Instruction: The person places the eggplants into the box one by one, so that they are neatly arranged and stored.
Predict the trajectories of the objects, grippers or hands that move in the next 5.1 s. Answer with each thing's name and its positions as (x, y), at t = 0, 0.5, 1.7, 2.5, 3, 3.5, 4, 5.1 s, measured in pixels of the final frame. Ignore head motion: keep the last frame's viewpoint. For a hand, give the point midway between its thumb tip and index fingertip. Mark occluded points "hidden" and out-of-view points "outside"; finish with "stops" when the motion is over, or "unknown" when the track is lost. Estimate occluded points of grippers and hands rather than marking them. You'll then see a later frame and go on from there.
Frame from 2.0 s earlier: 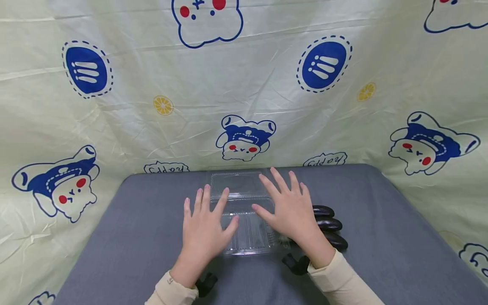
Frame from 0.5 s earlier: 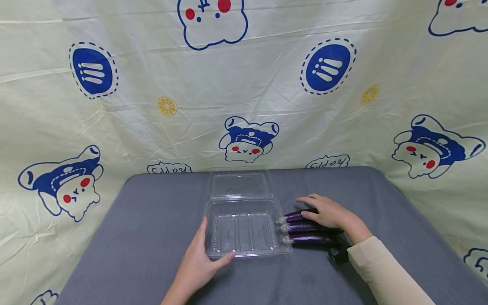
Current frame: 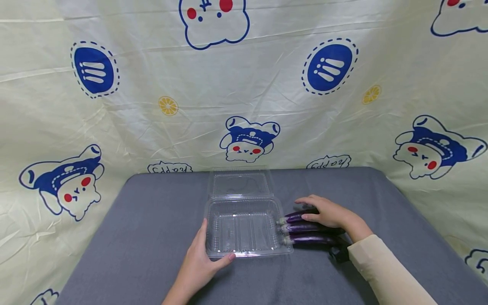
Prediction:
long purple eggplant: (303, 215) (306, 213) (312, 198) (311, 186) (303, 183) (292, 184) (279, 188) (257, 202)
right hand: (305, 208) (306, 208) (313, 195) (313, 184) (305, 182) (294, 184) (281, 190) (259, 205)

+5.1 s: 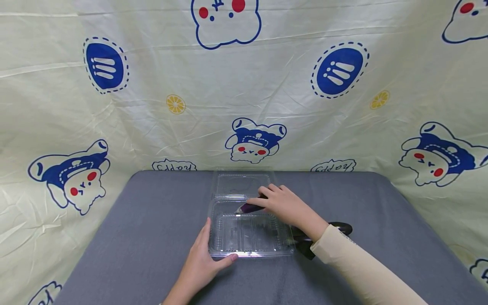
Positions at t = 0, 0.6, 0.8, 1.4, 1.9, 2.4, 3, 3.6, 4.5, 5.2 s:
long purple eggplant: (262, 203) (256, 209) (256, 211) (253, 214) (250, 217) stops
long purple eggplant: (328, 227) (328, 227) (328, 227) (328, 227) (328, 227) (328, 227) (328, 227) (328, 227) (314, 222) (314, 219)
right hand: (263, 206) (256, 211) (256, 211) (254, 213) (251, 217) (249, 220) (266, 215) (304, 215) (308, 216) (308, 214)

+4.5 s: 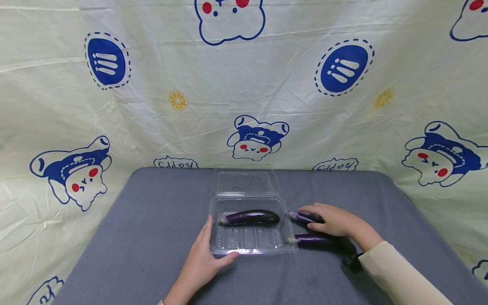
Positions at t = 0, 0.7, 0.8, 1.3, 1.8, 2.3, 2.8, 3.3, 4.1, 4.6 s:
long purple eggplant: (317, 221) (316, 218) (316, 218) (315, 206) (309, 198) (297, 195) (286, 196) (278, 200) (261, 213) (255, 219)
right hand: (310, 215) (310, 213) (310, 213) (312, 202) (306, 195) (294, 194) (284, 196) (273, 201) (258, 214) (254, 219)

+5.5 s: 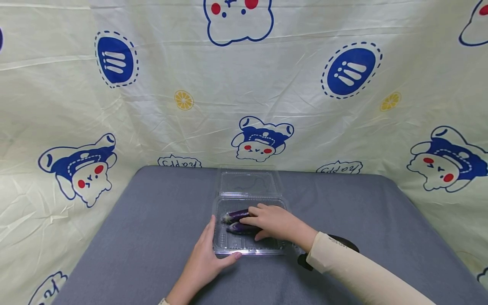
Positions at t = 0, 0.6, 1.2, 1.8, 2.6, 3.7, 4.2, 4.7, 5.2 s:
long purple eggplant: (335, 240) (335, 240) (335, 240) (335, 240) (335, 240) (328, 246) (329, 243) (330, 230) (329, 224)
right hand: (255, 230) (257, 227) (255, 229) (281, 212) (324, 228) (320, 238) (323, 234) (325, 224) (327, 217)

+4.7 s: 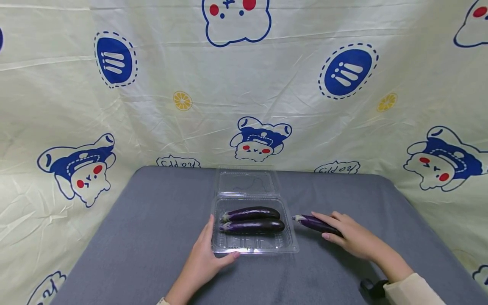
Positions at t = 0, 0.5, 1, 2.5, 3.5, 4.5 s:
long purple eggplant: (324, 226) (324, 219) (317, 213) (280, 218) (266, 226) (258, 231)
right hand: (323, 223) (325, 216) (316, 210) (284, 216) (271, 225) (264, 229)

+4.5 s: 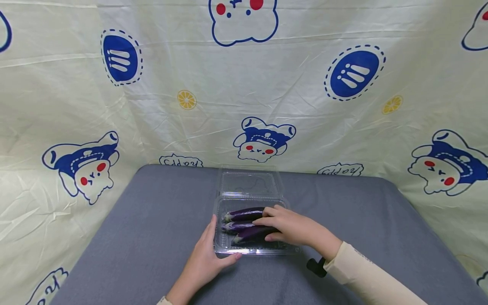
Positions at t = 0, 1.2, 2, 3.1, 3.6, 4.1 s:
long purple eggplant: (262, 232) (259, 235) (256, 238) (257, 242) stops
right hand: (267, 230) (263, 232) (260, 236) (274, 237) (290, 231) (300, 214)

